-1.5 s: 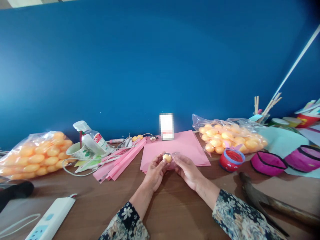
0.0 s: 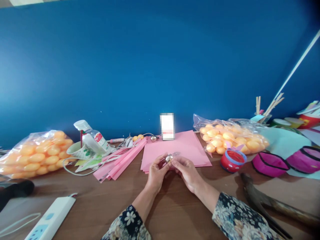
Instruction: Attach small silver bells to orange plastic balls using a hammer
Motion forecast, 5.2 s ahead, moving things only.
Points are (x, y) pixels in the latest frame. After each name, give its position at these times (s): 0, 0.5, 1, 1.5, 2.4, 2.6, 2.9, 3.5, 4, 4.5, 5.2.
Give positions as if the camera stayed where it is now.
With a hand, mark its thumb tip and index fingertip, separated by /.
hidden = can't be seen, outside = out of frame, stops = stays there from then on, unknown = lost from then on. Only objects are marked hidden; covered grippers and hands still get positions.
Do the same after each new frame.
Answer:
right hand: (173, 161)/(172, 163) (173, 161)/(172, 163) (173, 160)/(172, 164) (172, 161)/(172, 165) (172, 161)/(172, 164) (172, 161)/(172, 165) (172, 162)/(171, 164) (172, 161)/(173, 161) (172, 161)/(172, 156) (171, 163)/(171, 156) (170, 166)/(168, 157)

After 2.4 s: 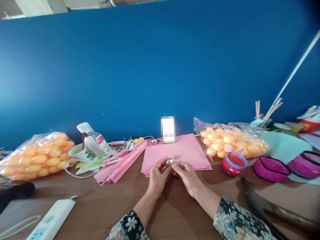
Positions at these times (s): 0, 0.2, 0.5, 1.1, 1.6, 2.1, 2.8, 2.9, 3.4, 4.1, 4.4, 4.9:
right hand: (173, 164)/(173, 168) (173, 165)/(173, 168) (173, 165)/(172, 167) (172, 164)/(173, 165) (172, 165)/(172, 159) (172, 167)/(172, 159) stops

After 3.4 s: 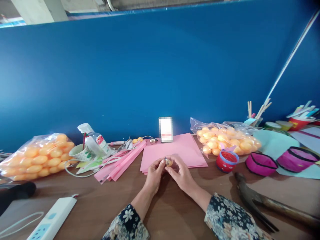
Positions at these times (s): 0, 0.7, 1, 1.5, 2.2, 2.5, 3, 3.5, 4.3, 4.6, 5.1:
orange ball partly covered with silver studs: (169, 162) (168, 162) (168, 161) (168, 161) (169, 161) (168, 161) (164, 159) (162, 159) (166, 161) stops
left hand: (165, 160)/(169, 158) (164, 161)/(165, 157) (166, 162)/(166, 157) (165, 161)/(166, 157) (166, 162)/(165, 156) (166, 162)/(166, 156) (161, 159)/(162, 155) (159, 157)/(161, 153) (168, 164)/(164, 155) (169, 164)/(165, 155) (171, 165)/(166, 156)
right hand: (168, 166)/(167, 157) (169, 167)/(167, 155) (169, 165)/(166, 156) (169, 167)/(167, 157) (169, 166)/(169, 156) (170, 164)/(169, 158) (182, 153)/(179, 150) (182, 159)/(181, 159) (180, 157)/(177, 158) (177, 158)/(174, 159) (173, 161)/(171, 161)

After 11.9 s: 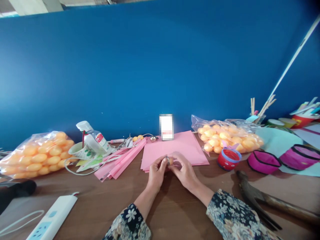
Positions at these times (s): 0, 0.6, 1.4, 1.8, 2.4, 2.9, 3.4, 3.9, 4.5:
left hand: (166, 159)/(168, 155) (168, 159)/(171, 157) (167, 159)/(168, 154) (168, 160)/(167, 155) (170, 161)/(168, 157) (171, 161)/(167, 154) (171, 162)/(167, 154) (162, 157)/(160, 152) (155, 155)/(157, 153)
right hand: (170, 165)/(169, 157) (171, 165)/(168, 157) (171, 165)/(168, 157) (170, 164)/(168, 156) (170, 165)/(169, 157) (171, 164)/(169, 155) (172, 163)/(170, 155) (177, 158)/(176, 150) (178, 158)/(176, 153)

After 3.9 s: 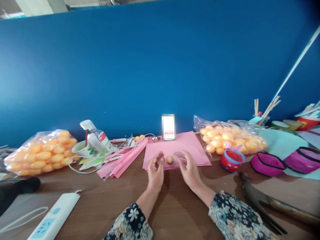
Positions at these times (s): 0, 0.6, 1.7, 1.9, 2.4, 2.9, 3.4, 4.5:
shiny silver studded ball: (154, 139) (154, 139) (154, 139) (155, 139) (155, 139) (157, 168) (160, 171) (180, 166)
left hand: (164, 157)/(162, 152) (157, 155)/(159, 153) (153, 148)/(154, 142) (155, 140)/(155, 135) (157, 141)/(157, 138) (155, 159)/(160, 160) (157, 162)/(163, 163) (156, 166)/(162, 164)
right hand: (180, 158)/(178, 151) (180, 159)/(178, 153) (180, 159)/(177, 155) (179, 160)/(176, 155) (179, 159)/(176, 155) (179, 160)/(177, 155) (179, 162)/(176, 157) (181, 159)/(175, 163)

